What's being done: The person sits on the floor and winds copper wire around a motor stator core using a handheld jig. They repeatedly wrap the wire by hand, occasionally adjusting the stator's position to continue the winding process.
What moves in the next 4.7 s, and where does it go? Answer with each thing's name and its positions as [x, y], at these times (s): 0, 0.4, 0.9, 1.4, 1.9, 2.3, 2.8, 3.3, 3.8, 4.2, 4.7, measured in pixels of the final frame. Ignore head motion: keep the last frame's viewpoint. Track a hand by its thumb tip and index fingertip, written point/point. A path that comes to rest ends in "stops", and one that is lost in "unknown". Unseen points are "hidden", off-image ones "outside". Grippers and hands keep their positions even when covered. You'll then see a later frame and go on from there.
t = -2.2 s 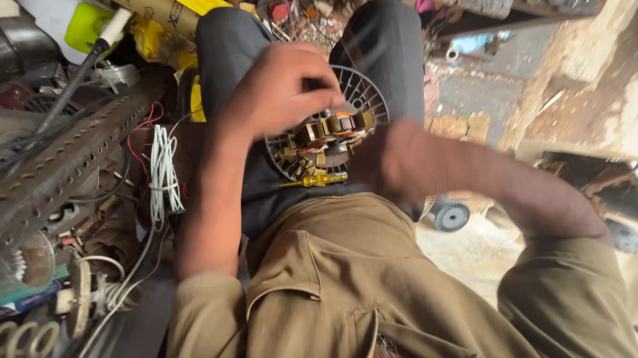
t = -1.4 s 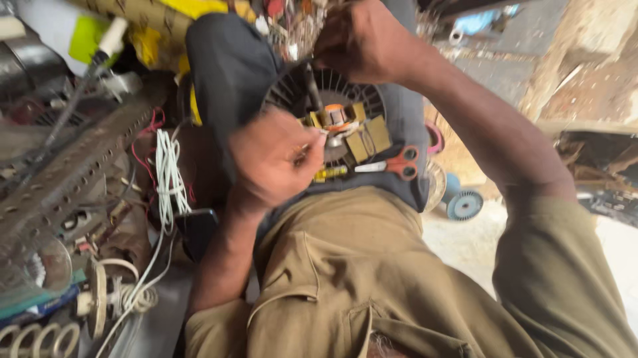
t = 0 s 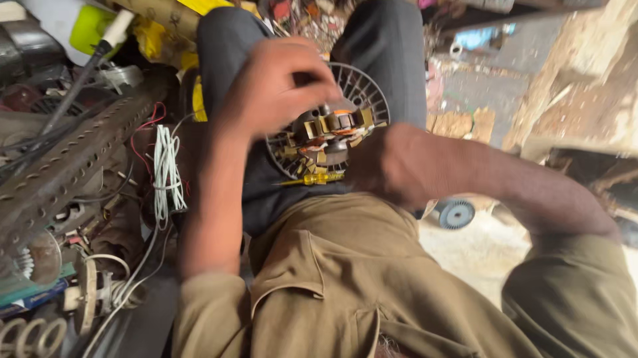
left hand: [341, 89]/[333, 84] [356, 82]/[338, 74] [337, 103]/[326, 98] [326, 116]/[315, 115] [312, 125]/[307, 123] [343, 115]/[344, 107] [340, 109]/[345, 97] [352, 87]/[347, 77] [357, 83]/[341, 73] [333, 102]/[319, 102] [324, 139]/[318, 136]
right hand: [385, 161]/[367, 149] [378, 78]/[370, 69] [366, 65]/[357, 59] [348, 66]/[355, 59] [342, 79]/[340, 75] [370, 167]/[369, 156] [379, 156]/[367, 148] [386, 144]/[381, 133] [384, 120]/[364, 110] [354, 61]/[350, 54] [335, 72]/[331, 70]

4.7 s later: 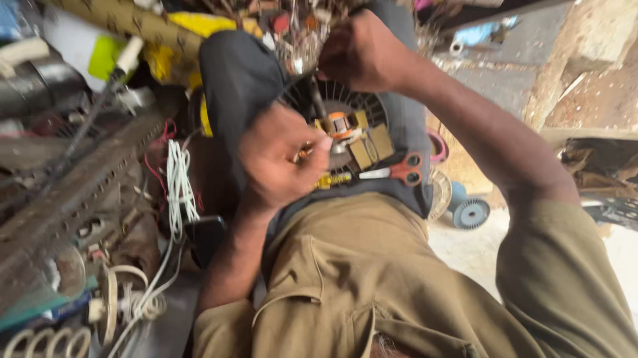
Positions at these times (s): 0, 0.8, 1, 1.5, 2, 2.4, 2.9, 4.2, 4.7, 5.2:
motor stator core with shaft: [338, 126] [330, 130] [326, 132] [335, 127] [334, 125] [330, 137] [332, 143] [291, 141] [334, 125] [326, 129]
thin copper wire: hidden hidden [346, 30] [341, 63] [337, 89] [336, 84] [335, 78] hidden hidden hidden
left hand: [321, 146]/[316, 143] [344, 83]/[331, 76] [327, 154]/[328, 149] [340, 129]/[334, 122] [325, 146]/[310, 104] [319, 152]/[304, 109] [332, 154]/[313, 119] [299, 105]/[299, 95] [332, 136]/[325, 124] [362, 89]/[348, 80]
right hand: [328, 82]/[324, 80] [389, 168]/[379, 155] [346, 133]/[335, 124] [355, 156]/[348, 146] [365, 46]/[366, 51] [349, 161]/[338, 123] [344, 164]/[337, 129] [338, 144]/[340, 130] [365, 198]/[359, 184] [379, 129]/[371, 129]

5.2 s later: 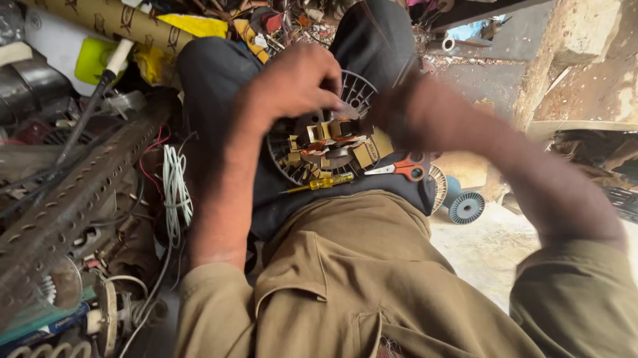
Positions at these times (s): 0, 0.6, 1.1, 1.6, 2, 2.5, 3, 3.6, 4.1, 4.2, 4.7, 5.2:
motor stator core with shaft: [333, 133] [336, 129] [336, 129] [351, 132] [342, 130] [331, 133] [345, 128] [329, 133] [348, 128] [336, 132] [337, 127] [345, 126]
small white wire guide tube: hidden hidden hidden hidden [358, 34] [368, 68] [369, 71] [370, 75] [362, 53] [360, 49] hidden hidden
left hand: [367, 92]/[353, 84] [368, 93]/[355, 84] [359, 105]/[345, 94] [349, 107]/[335, 102] [336, 155]/[330, 150] [340, 159]/[337, 150] [343, 135]/[337, 131] [326, 143]/[310, 149] [350, 140]/[348, 131] [334, 162]/[333, 156] [349, 154]/[344, 146] [350, 103]/[347, 96]
right hand: [384, 132]/[376, 132] [387, 129]/[378, 127] [384, 93]/[379, 84] [371, 78]/[372, 68] [347, 110]/[345, 102] [357, 138]/[356, 128] [364, 162]/[361, 153] [357, 149]/[353, 139] [371, 172]/[358, 160] [348, 123]/[337, 113] [363, 152]/[357, 144] [382, 172]/[358, 163]

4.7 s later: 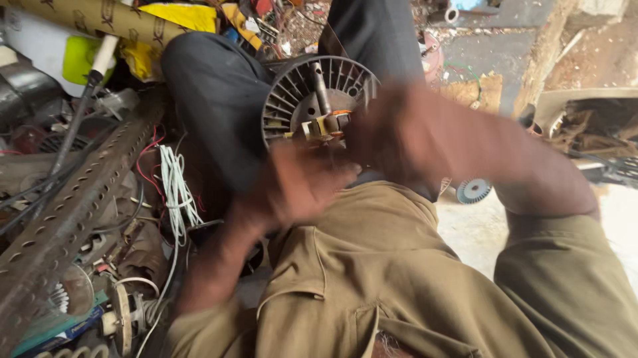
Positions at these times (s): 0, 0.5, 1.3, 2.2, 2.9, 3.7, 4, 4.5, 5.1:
motor stator core with shaft: [329, 125] [336, 125] [335, 125] [341, 124] [347, 122] [338, 122] stops
left hand: [342, 152]/[337, 145] [340, 101]/[336, 94] [335, 79]/[325, 75] [329, 150]/[322, 144] [358, 91]/[339, 88] [355, 96]/[331, 83] [334, 111]/[313, 110] [322, 149]/[307, 155] [315, 133]/[304, 133]
right hand: [357, 150]/[351, 142] [378, 169]/[353, 161] [380, 186]/[379, 178] [343, 86]/[340, 79] [383, 36]/[377, 30] [386, 166]/[369, 159] [356, 66]/[354, 56] [354, 87]/[341, 74] [342, 80]/[346, 73]

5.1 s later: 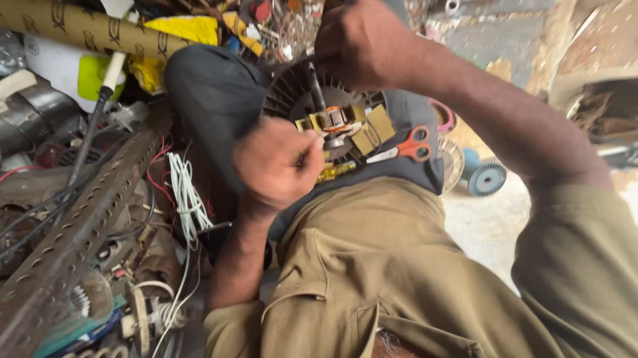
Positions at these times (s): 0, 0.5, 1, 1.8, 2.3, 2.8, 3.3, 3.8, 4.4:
motor stator core with shaft: [333, 120] [328, 122] [315, 123] [330, 119] stops
small white wire guide tube: hidden [335, 17] [353, 58] hidden hidden hidden hidden hidden hidden
left hand: [307, 134]/[298, 135] [326, 159]/[322, 152] [331, 144]/[328, 138] [335, 85]/[315, 82] [319, 122]/[306, 122] [325, 146]/[319, 143] [336, 86]/[319, 81] [331, 138]/[326, 124] [326, 137]/[324, 136]
right hand: [332, 81]/[335, 74] [334, 105]/[334, 98] [352, 136]/[345, 128] [360, 64]/[358, 54] [339, 60]/[335, 54] [331, 83]/[331, 74] [386, 70]/[383, 65] [370, 168]/[365, 156] [364, 150]/[347, 138]

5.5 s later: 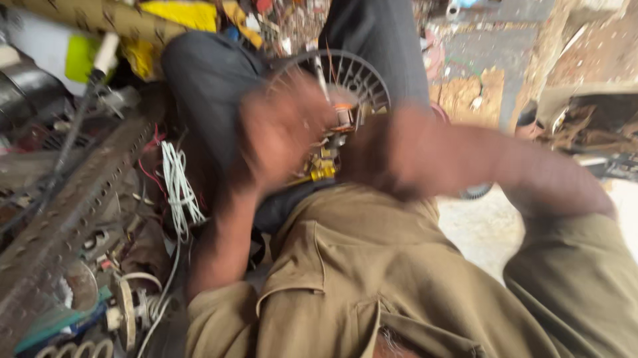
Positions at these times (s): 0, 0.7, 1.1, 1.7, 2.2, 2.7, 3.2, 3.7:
thin copper wire: [291, 62] [342, 1] [295, 75] hidden hidden hidden hidden hidden
left hand: [346, 126]/[341, 115] [326, 143]/[321, 139] [348, 124]/[332, 116] [343, 143]/[342, 135] [350, 95]/[343, 87] [358, 83]/[350, 73] [358, 77]/[344, 66] [353, 73]/[337, 64]
right hand: [362, 156]/[357, 146] [348, 85]/[345, 80] [375, 160]/[387, 145] [358, 148]/[356, 137] [381, 170]/[374, 163] [386, 141]/[362, 141] [393, 105]/[386, 105] [386, 58]/[380, 53]

